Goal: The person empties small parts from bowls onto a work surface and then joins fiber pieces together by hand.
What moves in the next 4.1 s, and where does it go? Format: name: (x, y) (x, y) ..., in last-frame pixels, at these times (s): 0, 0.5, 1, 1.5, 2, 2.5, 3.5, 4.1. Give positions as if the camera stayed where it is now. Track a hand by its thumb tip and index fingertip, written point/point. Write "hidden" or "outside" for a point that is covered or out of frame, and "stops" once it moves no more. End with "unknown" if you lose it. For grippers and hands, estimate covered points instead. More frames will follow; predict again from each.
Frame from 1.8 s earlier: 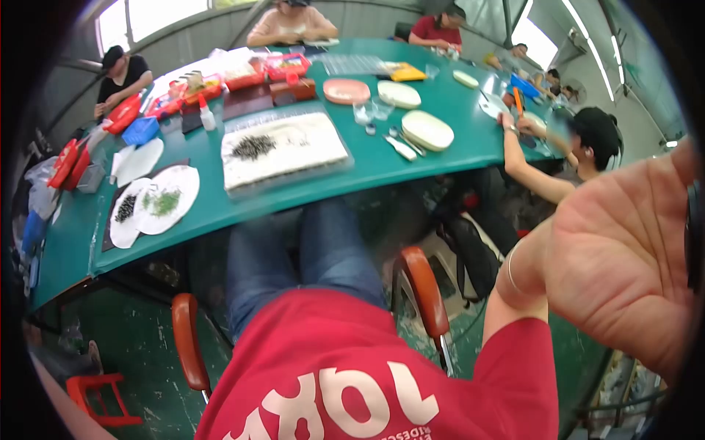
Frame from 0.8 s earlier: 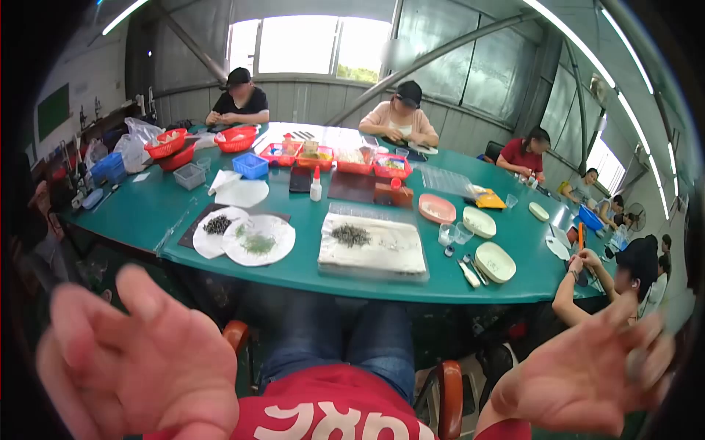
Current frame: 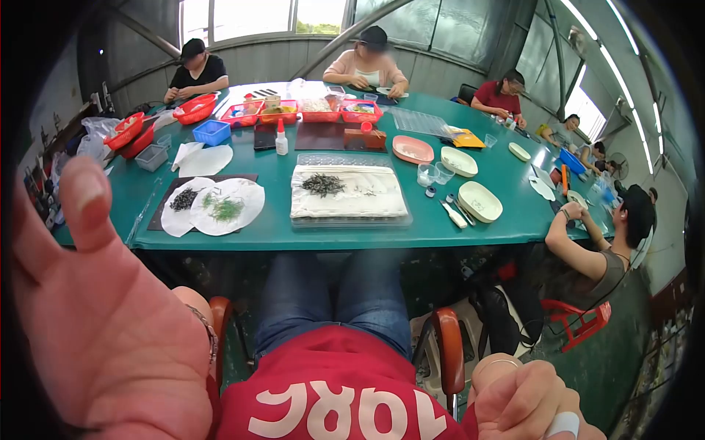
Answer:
cream bowl with cartoon print: (459, 162) (459, 162) (459, 162) (459, 162) (459, 162) (465, 168) (401, 157) (387, 165)
right hand: outside outside (403, 277)/(399, 272) (434, 172)/(430, 180) (484, 164)/(485, 165) (481, 175)/(480, 178) (426, 164)/(425, 148) (416, 175)/(417, 154)

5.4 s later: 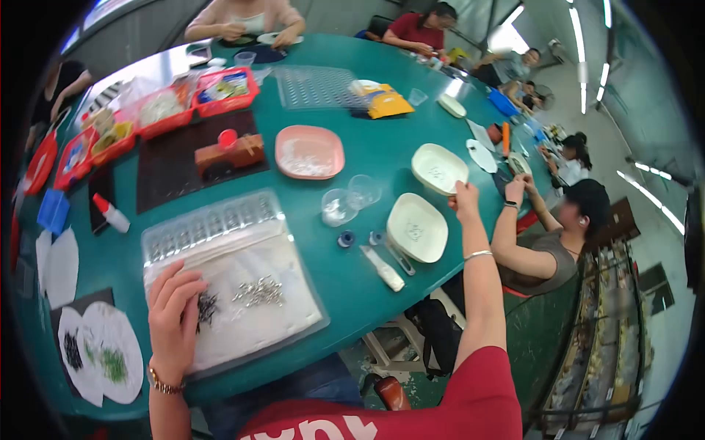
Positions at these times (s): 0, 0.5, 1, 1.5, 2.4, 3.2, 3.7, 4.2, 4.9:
pink bowl: (310, 153) (310, 153) (310, 153) (310, 153) (324, 131) (242, 257) (222, 278) (212, 294) (209, 300)
right hand: (455, 180)/(451, 184) (445, 178)/(451, 180) (332, 149)/(330, 143) (297, 174)/(296, 170) (350, 125)/(346, 130) (285, 243)/(268, 219) (270, 270)/(250, 232) (270, 288)/(238, 247) (272, 297)/(237, 255)

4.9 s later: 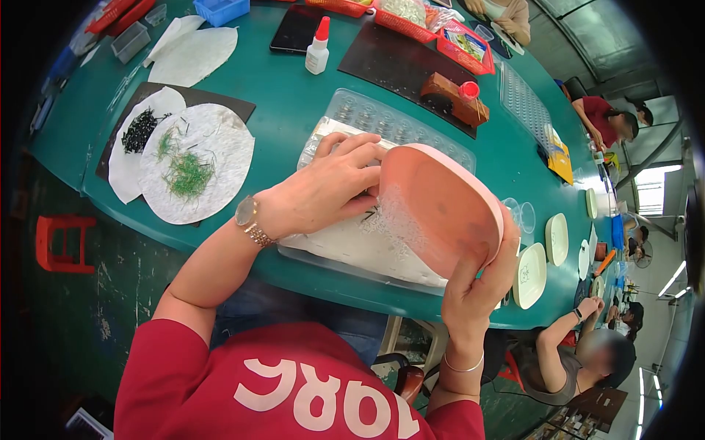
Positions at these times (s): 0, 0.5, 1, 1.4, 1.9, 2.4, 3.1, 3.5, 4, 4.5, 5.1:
pink bowl: (441, 209) (445, 210) (439, 219) (430, 221) (452, 220) (601, 237) (540, 181) (536, 185) stops
cream bowl with cartoon print: (530, 275) (530, 275) (530, 275) (530, 275) (530, 275) (530, 275) (530, 275) (530, 275) (529, 275) (538, 277) (558, 272)
left hand: (370, 202)/(371, 190) (370, 201)/(368, 191) (370, 200)/(384, 182) (367, 201)/(389, 175) (367, 199)/(376, 188) (378, 197)/(380, 191) (370, 170)/(375, 167) (370, 164)/(375, 164) (370, 158)/(374, 159) (367, 151)/(371, 152) (366, 152)/(373, 151)
right hand: (477, 249)/(497, 200) (479, 251)/(499, 203) (480, 257)/(495, 212) (472, 261)/(484, 224) (490, 258)/(513, 222) (604, 261)/(608, 252) (556, 190)/(547, 192) (563, 247)/(562, 240) (537, 284)/(537, 281) (545, 293)/(543, 287) (557, 288)/(551, 282)

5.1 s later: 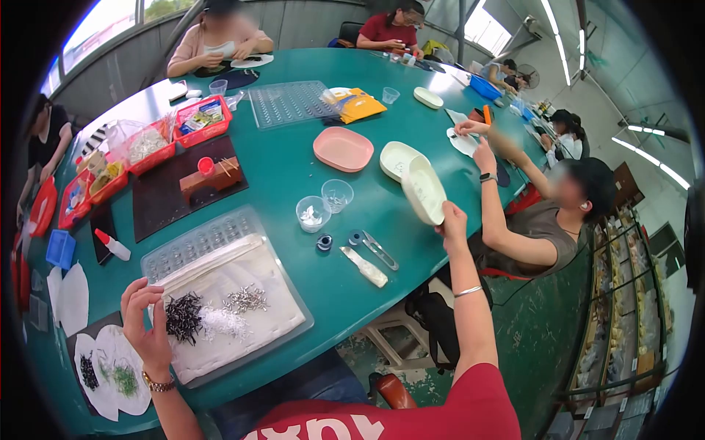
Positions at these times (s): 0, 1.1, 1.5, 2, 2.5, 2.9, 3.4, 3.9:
pink bowl: (343, 150) (343, 150) (349, 158) hidden hidden hidden (331, 166) (331, 166)
cream bowl with cartoon print: (424, 190) (352, 141) (360, 142) (367, 138) stops
left hand: (158, 302)/(156, 301) (165, 304)/(161, 300) (169, 309)/(165, 306) (171, 309)/(165, 304) (170, 309)/(165, 304) (166, 308)/(162, 302) (164, 305)/(157, 304) (152, 319)/(146, 316)
right hand: (443, 198)/(435, 200) (374, 142)/(382, 144) (376, 154)/(377, 151) (308, 176)/(309, 172) (313, 162)/(315, 160) (300, 153)/(302, 154) (227, 325)/(223, 320) (208, 331)/(205, 327)

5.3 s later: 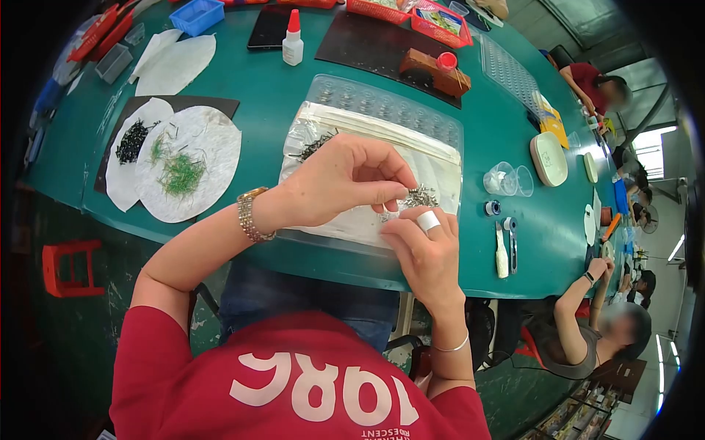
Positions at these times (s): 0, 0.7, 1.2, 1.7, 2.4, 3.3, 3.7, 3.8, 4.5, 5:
left hand: (396, 192)/(405, 187) (379, 200)/(385, 193) (378, 204)/(383, 195) (377, 195)/(386, 188) (383, 189)/(385, 184) (378, 190)/(383, 186) (379, 194)/(384, 190) (379, 196)/(384, 190) (378, 198)/(383, 189) (380, 194)/(381, 185)
right hand: (388, 235)/(393, 231) (400, 204)/(407, 199) (396, 205)/(405, 205) (395, 222)/(403, 214) (400, 212)/(406, 205) (396, 209)/(401, 199) (402, 202)/(407, 195) (406, 200)/(410, 194) (399, 198)/(403, 195) (396, 203)/(402, 196)

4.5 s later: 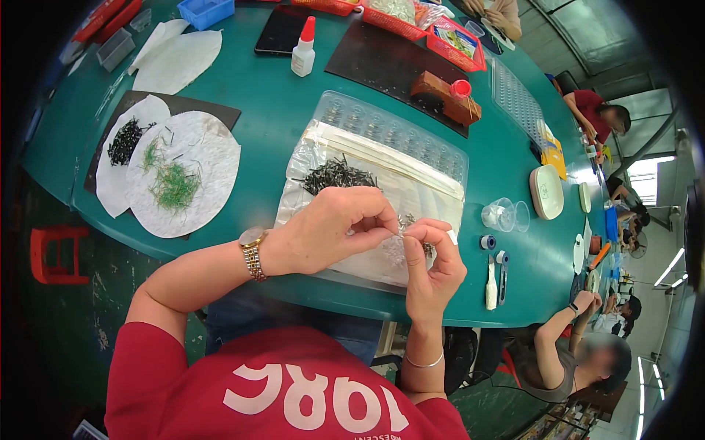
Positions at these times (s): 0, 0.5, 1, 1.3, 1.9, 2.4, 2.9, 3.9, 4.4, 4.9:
left hand: (380, 237)/(386, 229) (383, 234)/(386, 226) (381, 244)/(384, 236) (384, 246)/(387, 239) (384, 251)/(389, 241) (385, 249)/(391, 240) (384, 251)/(392, 239) (382, 259)/(413, 241) (353, 205)/(351, 199) (338, 226)/(335, 225)
right hand: (401, 238)/(406, 235) (398, 243)/(405, 237) (400, 250)/(405, 246) (402, 253)/(408, 248) (395, 254)/(401, 251) (402, 252)/(408, 251) (407, 250)/(411, 253) (341, 104)/(342, 102) (391, 140)/(392, 139) (422, 254)/(424, 250)

